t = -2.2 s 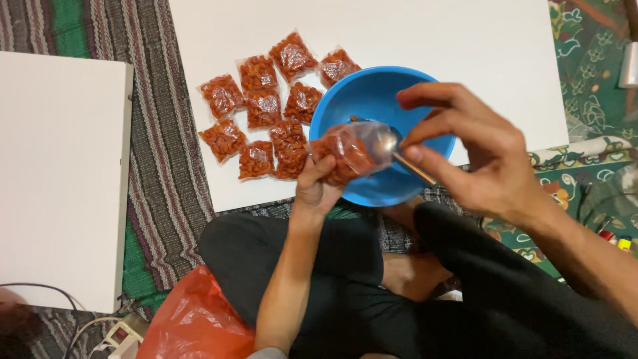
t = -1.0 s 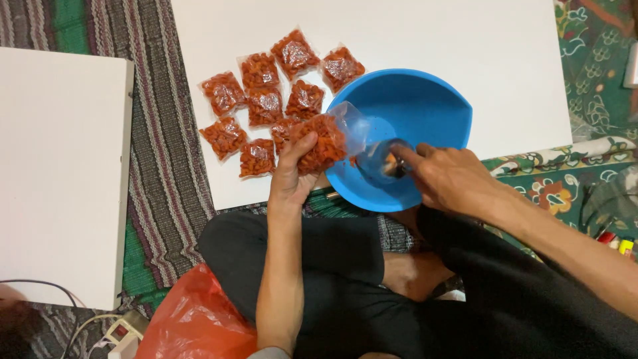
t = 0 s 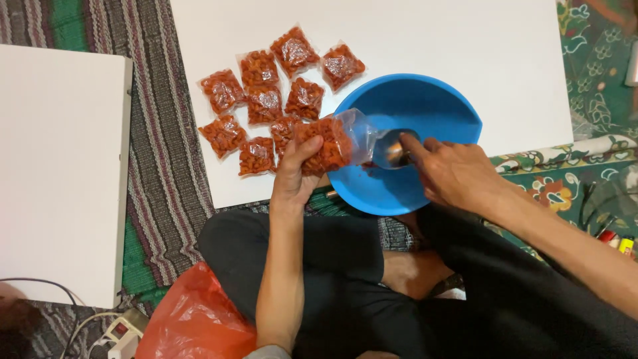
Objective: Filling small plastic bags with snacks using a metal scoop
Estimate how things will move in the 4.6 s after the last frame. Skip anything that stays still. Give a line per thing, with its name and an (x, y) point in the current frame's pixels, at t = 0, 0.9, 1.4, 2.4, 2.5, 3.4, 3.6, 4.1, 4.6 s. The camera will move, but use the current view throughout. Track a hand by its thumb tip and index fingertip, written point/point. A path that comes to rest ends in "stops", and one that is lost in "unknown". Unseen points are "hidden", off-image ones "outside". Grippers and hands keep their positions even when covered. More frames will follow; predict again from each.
clear plastic bag of orange snacks: (332, 143) (341, 151) (352, 150) (332, 142) (329, 141) (357, 150) (360, 153) (358, 150) (358, 147)
metal scoop: (393, 150) (414, 144) (416, 155) (389, 144) (392, 143) (482, 125) (468, 125) (465, 124) (474, 112)
blue plastic bowl: (404, 144) (404, 144) (414, 143) (407, 142) (403, 139) (393, 134) stops
left hand: (317, 140)/(320, 124) (329, 148)/(338, 116) (335, 148)/(344, 118) (318, 135)/(325, 124) (315, 131)/(322, 124) (349, 151)/(354, 116) (356, 155)/(359, 116) (351, 153)/(359, 115) (345, 150)/(356, 113)
right hand: (428, 174)/(407, 137) (439, 136)/(451, 132) (439, 152)/(455, 148) (417, 133)/(439, 146) (422, 132)/(446, 147) (528, 103)/(526, 105) (524, 101)/(524, 104) (536, 104)/(548, 116) (549, 84)/(561, 106)

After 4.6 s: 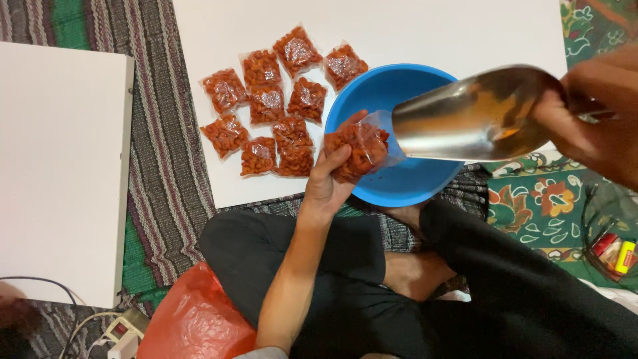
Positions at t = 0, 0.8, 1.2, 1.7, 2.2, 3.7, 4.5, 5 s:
clear plastic bag of orange snacks: (362, 148) (331, 134) (335, 141) (339, 143) (337, 134) (369, 142) stops
metal scoop: (478, 115) (383, 142) (388, 138) (389, 138) (382, 141) (515, 86) (474, 112) (466, 106)
blue plastic bowl: (398, 136) (400, 137) (410, 142) (411, 139) (407, 131) (398, 132) stops
left hand: (349, 150)/(360, 114) (313, 126)/(321, 127) (321, 139)/(324, 127) (324, 140)/(326, 128) (320, 139)/(334, 120) (358, 148)/(366, 112) (358, 154)/(367, 124) (351, 155)/(356, 124)
right hand: (555, 87)/(567, 109) (414, 130)/(408, 116) (412, 119)/(405, 112) (410, 124)/(414, 113) (396, 119)/(413, 121) (582, 47)/(586, 67) (548, 77)/(562, 60) (532, 76)/(541, 51)

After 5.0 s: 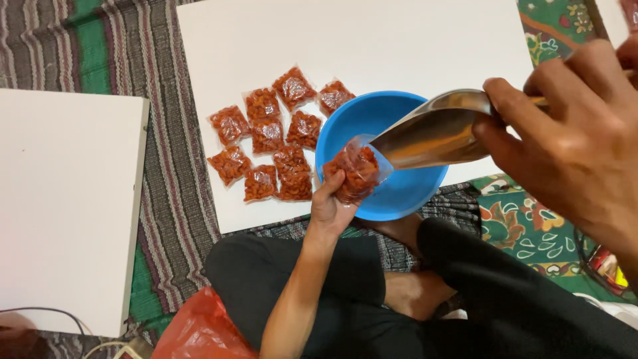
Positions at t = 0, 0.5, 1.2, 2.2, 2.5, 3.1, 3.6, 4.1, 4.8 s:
clear plastic bag of orange snacks: (356, 170) (324, 156) (333, 163) (347, 166) (348, 163) (352, 164) (342, 161) (329, 149) (340, 160)
metal scoop: (437, 131) (405, 139) (380, 141) (391, 144) (396, 149) (393, 166) (374, 182) (417, 146) (421, 119)
blue plastic bowl: (382, 156) (382, 156) (389, 168) (394, 169) (393, 169) (400, 169) (395, 167) (373, 146) (373, 146)
left hand: (341, 179)/(345, 150) (304, 161)/(318, 152) (318, 162)/(323, 139) (333, 170)/(334, 135) (334, 168)/(334, 135) (340, 168)/(338, 133) (332, 162)/(330, 131) (316, 158)/(319, 136) (331, 167)/(339, 136)
right hand: (489, 103)/(492, 81) (432, 127)/(427, 112) (399, 133)/(388, 129) (412, 136)/(400, 134) (418, 140)/(405, 138) (405, 150)/(398, 144) (402, 170)/(410, 171) (469, 135)/(468, 124) (495, 127)/(484, 87)

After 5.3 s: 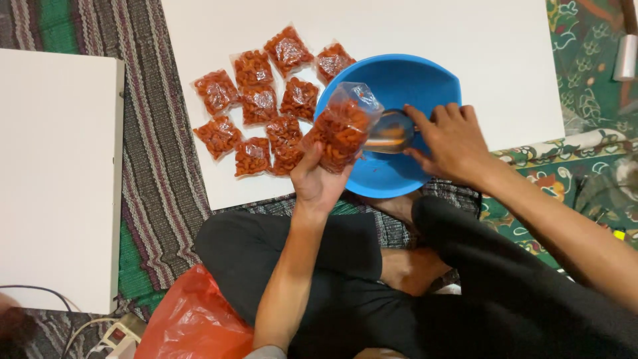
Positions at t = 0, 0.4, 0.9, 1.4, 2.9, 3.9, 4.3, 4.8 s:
clear plastic bag of orange snacks: (341, 128) (356, 136) (373, 160) (369, 150) (378, 162) (381, 142) stops
metal scoop: (390, 132) (375, 118) stops
left hand: (319, 139)/(330, 118) (341, 159)/(345, 123) (370, 172)/(365, 138) (363, 166)/(362, 130) (389, 182)/(378, 144) (364, 153)/(362, 134) (387, 179)/(371, 138) (383, 174)/(375, 145)
right hand: (413, 149)/(410, 109) (388, 191)/(376, 106) (383, 148)/(382, 136) (392, 136)/(394, 126) (379, 152)/(377, 144) (382, 159)/(387, 126) (383, 161)/(382, 127) (385, 162)/(387, 138)

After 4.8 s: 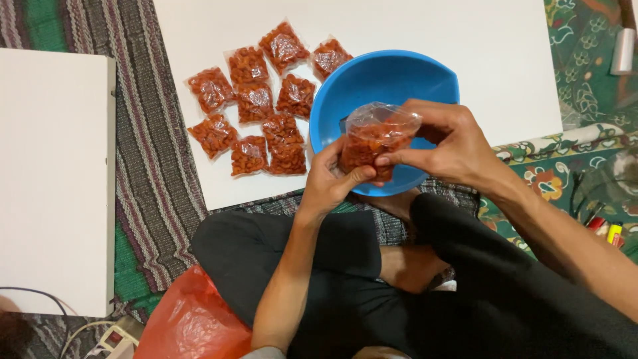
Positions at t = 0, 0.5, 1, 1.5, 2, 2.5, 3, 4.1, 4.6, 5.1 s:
clear plastic bag of orange snacks: (378, 140) (373, 149) (373, 149) (369, 162) (366, 165) (362, 164) (355, 169) (360, 170) (366, 171) (370, 172)
left hand: (382, 174)/(374, 145) (377, 182)/(372, 138) (378, 188)/(371, 143) (377, 190)/(378, 144) (380, 189)/(377, 143) (375, 177)/(376, 148) (374, 181)/(370, 152) (365, 176)/(371, 160) (373, 179)/(373, 140) (377, 184)/(374, 157)
right hand: (384, 162)/(385, 138) (405, 145)/(406, 142) (408, 153)/(398, 131) (380, 168)/(389, 168) (374, 167)/(379, 171) (371, 167)/(377, 168) (364, 166)/(368, 171) (369, 166)/(365, 165) (375, 163)/(373, 161) (369, 172)/(374, 174)

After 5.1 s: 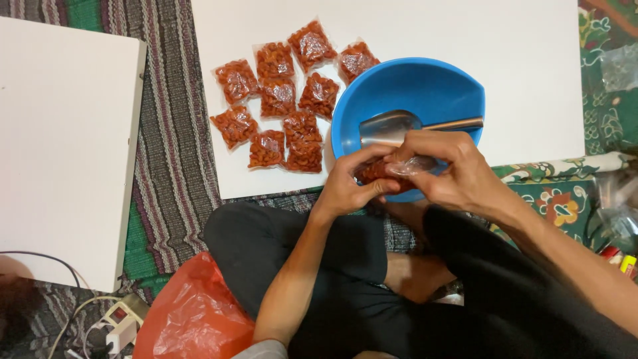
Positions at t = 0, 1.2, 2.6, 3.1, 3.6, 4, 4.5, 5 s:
clear plastic bag of orange snacks: (393, 173) (396, 172) (393, 183) (403, 186) (394, 198) (399, 205) (389, 191) (379, 197)
left hand: (398, 185)/(396, 158) (382, 169)/(387, 153) (395, 202)/(400, 163) (402, 200)/(395, 168) (408, 203)/(396, 175) (409, 205)/(400, 180) (395, 203)/(389, 179) (388, 204)/(386, 177)
right hand: (393, 171)/(398, 174) (395, 173)/(391, 169) (404, 176)/(398, 178) (418, 172)/(410, 172) (404, 194)/(393, 194) (407, 191)/(396, 190) (394, 191)/(397, 158) (395, 173)/(393, 180)

